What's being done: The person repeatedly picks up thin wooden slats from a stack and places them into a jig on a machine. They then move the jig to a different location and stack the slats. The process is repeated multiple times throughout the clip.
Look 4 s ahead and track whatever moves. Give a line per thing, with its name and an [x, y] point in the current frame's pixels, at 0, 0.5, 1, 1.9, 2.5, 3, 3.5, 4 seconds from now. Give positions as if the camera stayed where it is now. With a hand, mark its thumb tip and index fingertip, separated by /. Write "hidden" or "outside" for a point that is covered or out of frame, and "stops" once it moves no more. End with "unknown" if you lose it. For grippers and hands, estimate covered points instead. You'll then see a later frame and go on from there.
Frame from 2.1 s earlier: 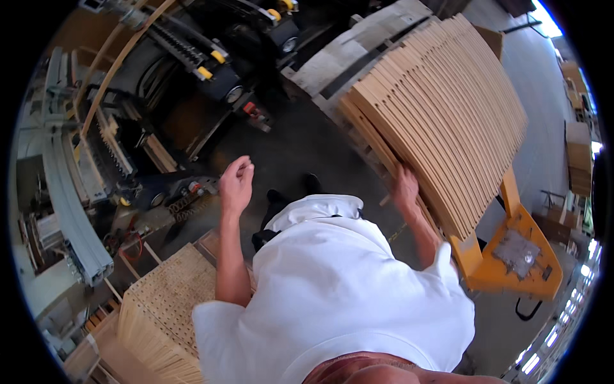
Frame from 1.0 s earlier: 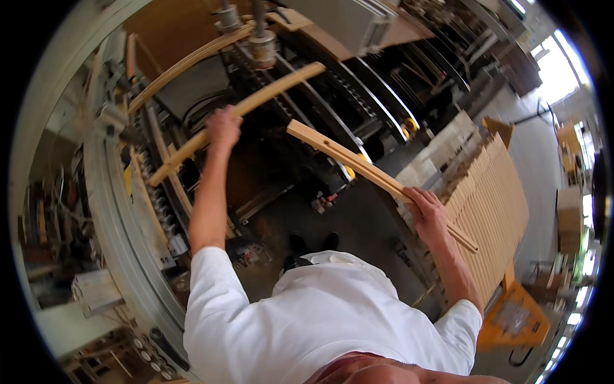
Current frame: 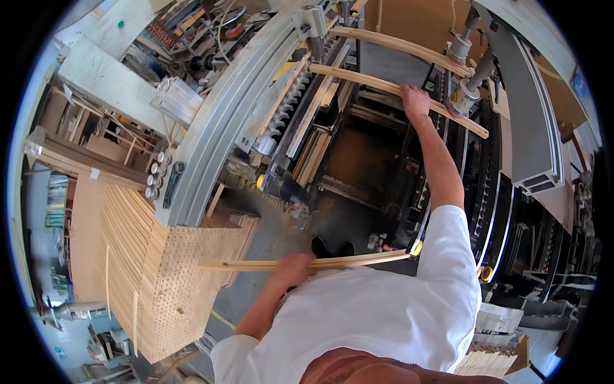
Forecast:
curved wooden slat: [302, 264] [289, 270] [238, 294] [128, 271] hidden hidden hidden hidden
curved wooden slat: [403, 91] [400, 90] [400, 91] [306, 147] [306, 147] [306, 147] [306, 147] [404, 94]
curved wooden slat: hidden hidden hidden hidden hidden [378, 374] [375, 371] [409, 321]
left hand: [314, 272]/[313, 262] [293, 277]/[290, 265] [236, 310]/[230, 300] [122, 255]/[124, 261] [113, 267]/[108, 260] [324, 318]/[329, 309] [370, 225]/[373, 214] [398, 100]/[399, 80]
right hand: [404, 93]/[403, 90] [398, 90]/[396, 87] [400, 89]/[400, 85] [298, 264]/[301, 252] [330, 301]/[338, 292] [369, 371]/[381, 366] [363, 380]/[375, 377] [392, 350]/[407, 342]

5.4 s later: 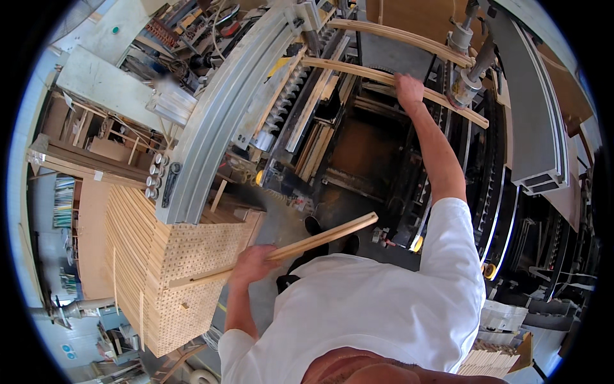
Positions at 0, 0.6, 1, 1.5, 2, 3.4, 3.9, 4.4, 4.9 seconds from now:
curved wooden slat: [273, 255] [224, 295] [156, 307] [141, 277] hidden hidden hidden hidden hidden
curved wooden slat: [398, 83] [406, 80] [391, 80] [397, 78] [397, 78] [397, 78] [400, 99] [333, 231] [294, 242]
curved wooden slat: hidden hidden hidden hidden hidden [393, 339] [432, 271] [403, 117] [403, 82]
left hand: [278, 265]/[275, 251] [230, 304]/[224, 292] [169, 338]/[166, 328] [126, 265]/[130, 273] [116, 259]/[114, 257] [376, 151]/[379, 138] [397, 108]/[398, 97] [350, 243]/[352, 229] [286, 260]/[281, 245]
right hand: [398, 82]/[399, 80] [405, 77]/[406, 77] [377, 72]/[385, 61] [296, 217]/[297, 211] [312, 264]/[316, 256] [375, 353]/[389, 352] [419, 299]/[436, 289] [402, 120]/[395, 107] [402, 84]/[403, 80]

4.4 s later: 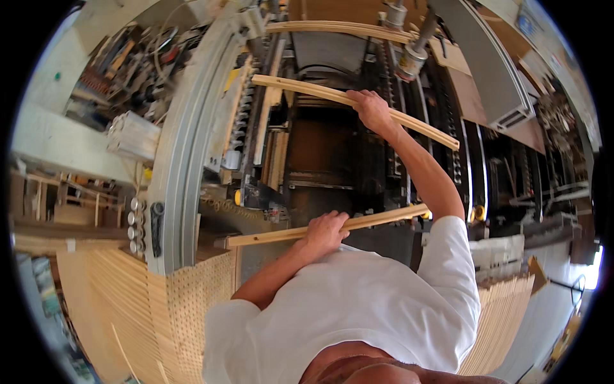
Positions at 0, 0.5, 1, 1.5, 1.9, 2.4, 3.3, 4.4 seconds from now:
curved wooden slat: [328, 228] [295, 251] [278, 272] [222, 323] [144, 368] [140, 337] hidden hidden
curved wooden slat: [360, 102] [349, 70] stops
left hand: [347, 233]/[344, 220] [292, 271]/[282, 259] [283, 285]/[271, 275] [231, 366]/[215, 357] [152, 371]/[156, 368] [126, 328]/[131, 333] [371, 335]/[383, 324] [421, 335]/[441, 337]
right hand: [359, 105]/[350, 95] [348, 72]/[349, 69] [345, 71]/[344, 67] [336, 68]/[340, 61] [280, 160]/[277, 150] [294, 259]/[293, 250] [361, 343]/[367, 337] outside

